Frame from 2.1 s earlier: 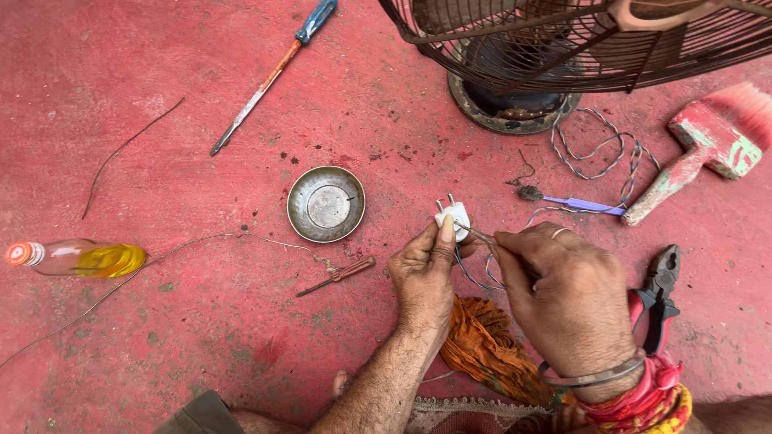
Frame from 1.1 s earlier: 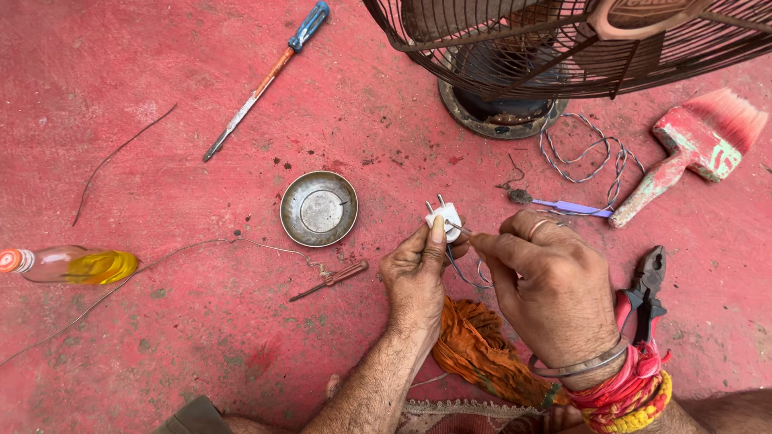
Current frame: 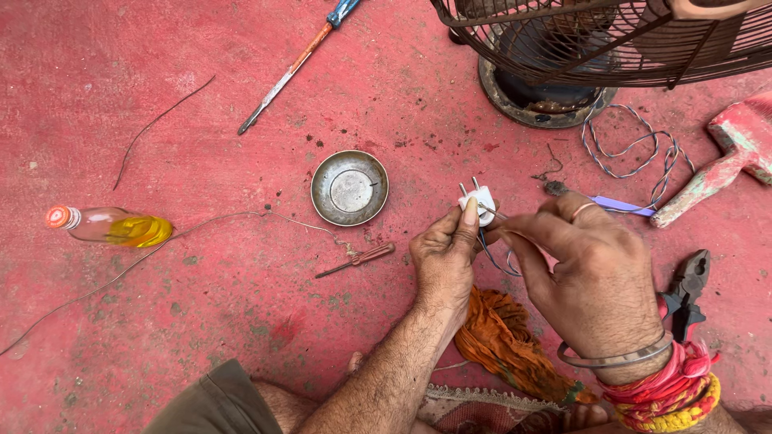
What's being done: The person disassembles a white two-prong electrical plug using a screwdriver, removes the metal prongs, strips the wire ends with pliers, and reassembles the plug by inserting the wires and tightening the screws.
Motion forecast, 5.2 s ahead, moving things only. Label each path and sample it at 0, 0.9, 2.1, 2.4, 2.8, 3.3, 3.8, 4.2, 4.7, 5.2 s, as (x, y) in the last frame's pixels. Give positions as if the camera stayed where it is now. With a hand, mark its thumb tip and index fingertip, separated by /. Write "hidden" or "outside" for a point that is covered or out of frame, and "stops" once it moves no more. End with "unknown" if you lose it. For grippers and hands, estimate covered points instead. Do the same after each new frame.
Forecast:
clear-handled tester screwdriver: (504, 218) (505, 220) (526, 229) (505, 220) (516, 224) (528, 227) stops
right hand: (514, 244)/(513, 225) (513, 238)/(513, 226) (505, 237)/(525, 211) (514, 237)/(519, 225) (515, 225)/(528, 217) (516, 232)/(518, 206) (519, 232)/(528, 218) (516, 234)/(526, 217) stops

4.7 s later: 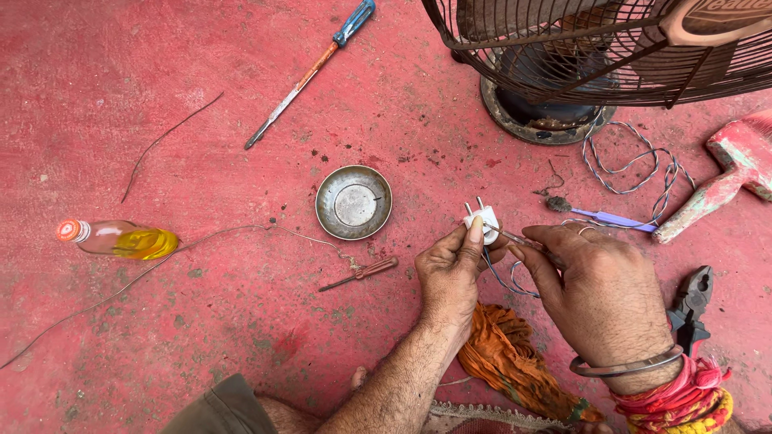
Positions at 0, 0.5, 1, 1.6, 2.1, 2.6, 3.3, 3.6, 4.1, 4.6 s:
white two-prong plug body: (484, 224) (484, 224) (485, 225) (474, 223) (488, 230) (485, 236) (487, 235) (484, 237) (465, 241) (464, 224)
clear-handled tester screwdriver: (531, 245) (531, 246) (539, 250) (527, 245) (519, 249) (518, 247) (516, 245) (515, 244) (494, 223) (566, 236)
twisted blue and white wire: (636, 172) (636, 175) (639, 174) (654, 176) (651, 172) (644, 172) (648, 171) (650, 171) (654, 163) (650, 171)
left hand: (476, 227)/(489, 219) (477, 227)/(492, 221) (477, 225)/(493, 221) (464, 221)/(479, 218) (486, 232)/(490, 222) (449, 212)/(484, 219) (463, 218)/(488, 215) (462, 219)/(484, 224) (463, 227)/(468, 235) (450, 214)/(465, 216)
right hand: (518, 253)/(530, 237) (519, 255)/(528, 238) (522, 256)/(526, 236) (503, 250)/(504, 217) (487, 248)/(497, 200) (492, 254)/(487, 210) (497, 251)/(496, 221) (491, 254)/(497, 222) (506, 232)/(517, 222) (534, 229)/(542, 214)

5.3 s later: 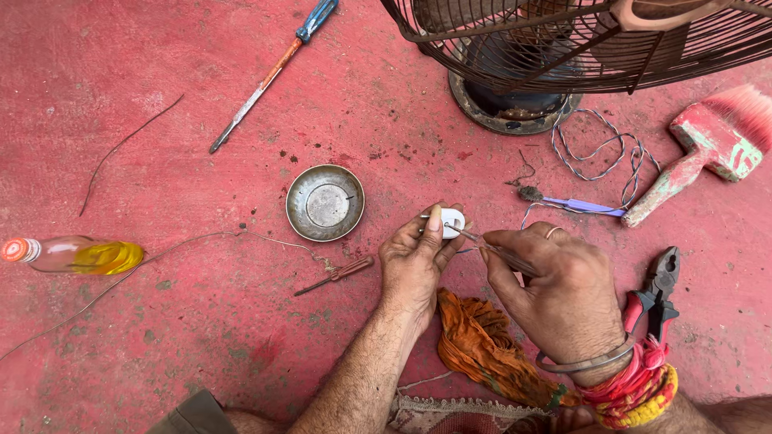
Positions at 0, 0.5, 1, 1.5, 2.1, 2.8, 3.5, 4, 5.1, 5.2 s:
clear-handled tester screwdriver: (497, 251) (505, 252) (499, 253) (498, 253) (499, 252) (496, 236) (465, 229) (480, 228) (473, 228) (462, 226)
right hand: (493, 259)/(491, 240) (493, 255)/(498, 239) (489, 256)/(498, 242) (487, 258)/(495, 245) (492, 254)/(496, 244) (481, 236)/(486, 213) (478, 248)/(470, 232) (475, 231)/(468, 212) (474, 232)/(475, 220) (478, 238)/(472, 219)

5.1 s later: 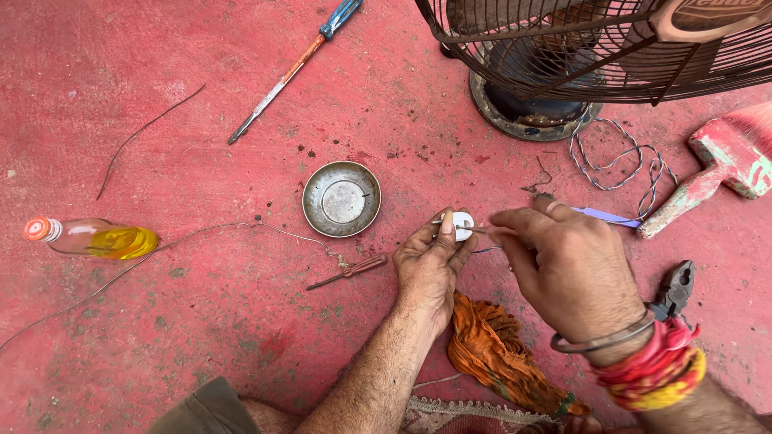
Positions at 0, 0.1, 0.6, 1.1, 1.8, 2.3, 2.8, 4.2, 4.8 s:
white two-prong plug body: (460, 225) (457, 223) (435, 208) (440, 214) (485, 228) (488, 224) (489, 224) (445, 213) (448, 244)
clear-handled tester screwdriver: (497, 230) (487, 228) (474, 221) (477, 219) hidden hidden hidden (509, 243) (471, 236)
left hand: (447, 222)/(457, 215) (445, 217)/(457, 213) (405, 201)/(427, 199) (411, 205)/(433, 203) (457, 211)/(482, 216) (469, 223)/(483, 211) (470, 231)/(480, 216) (431, 206)/(434, 200) (431, 207)/(465, 209)
right hand: (498, 235)/(499, 223) (503, 240)/(498, 221) (471, 220)/(479, 212) (465, 238)/(448, 187) (484, 250)/(480, 207) (486, 250)/(487, 213) (484, 249)/(487, 209) (514, 251)/(520, 238) (478, 255)/(485, 218)

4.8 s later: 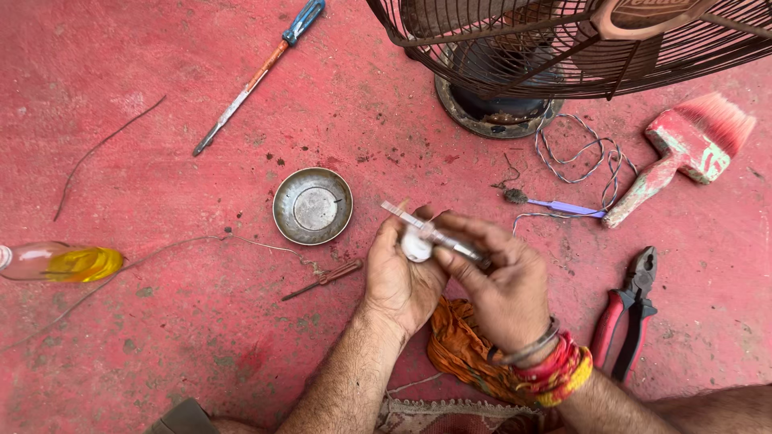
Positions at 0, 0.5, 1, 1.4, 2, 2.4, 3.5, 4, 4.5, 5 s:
white two-prong plug body: (416, 245) (425, 246) (423, 240) (430, 234) (412, 239) (414, 240) (410, 244) (405, 244) (394, 242) (382, 238)
clear-handled tester screwdriver: (437, 236) (473, 215) (470, 211) (444, 221) (473, 230) (469, 242) (454, 248) (476, 218) (418, 203) (425, 203)
left hand: (397, 209)/(431, 209) (414, 213)/(459, 200) (394, 206)/(427, 203) (406, 212)/(432, 192) (383, 204)/(420, 197) (388, 205)/(422, 199) (389, 212)/(417, 202) (388, 211)/(403, 207) (380, 213)/(385, 212) (354, 217)/(379, 202)
right hand: (444, 255)/(449, 217) (474, 240)/(478, 207) (461, 238)/(471, 207) (436, 245)/(439, 224) (469, 236)/(476, 216) (466, 243)/(476, 226) (451, 244)/(461, 235) (488, 201)/(484, 201) (417, 202)/(430, 183) (423, 211)/(424, 198)

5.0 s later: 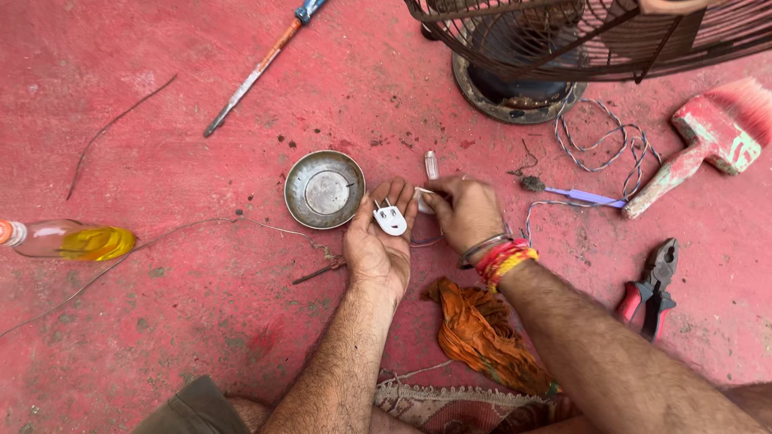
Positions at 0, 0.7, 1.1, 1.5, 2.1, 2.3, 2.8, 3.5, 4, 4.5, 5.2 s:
white two-prong plug body: (390, 219) (410, 227) (428, 224) (419, 189) (421, 205) (422, 212) (424, 230) hidden hidden hidden hidden
clear-handled tester screwdriver: (432, 169) (432, 169) (432, 169) (432, 169) (432, 169) (432, 169) (432, 169) (568, 139) (587, 157) (581, 168) (575, 178)
white plug cover: (425, 200) (409, 175) stops
metal plug prongs on white holder: (381, 206) (417, 209) (436, 214) (455, 201) (462, 203) (447, 208) (406, 200) (441, 179) (462, 176) stops
left hand: (363, 198)/(388, 183) (402, 193)/(424, 192) (423, 199)/(435, 201) (406, 201)/(409, 183) (455, 197)/(449, 185) (460, 212)/(456, 196) (423, 204)/(422, 185) (447, 173)/(450, 176) (463, 178)/(470, 171) (467, 182)/(473, 170) (464, 187)/(469, 174)
right hand: (432, 193)/(434, 180) (417, 221)/(416, 195) (442, 202)/(438, 196) (465, 191)/(460, 189) (482, 203)/(474, 196) (470, 214)/(462, 203) (431, 162)/(448, 166) (558, 150)/(573, 120) (565, 158)/(575, 148) (566, 150)/(571, 163) (554, 156)/(572, 169)

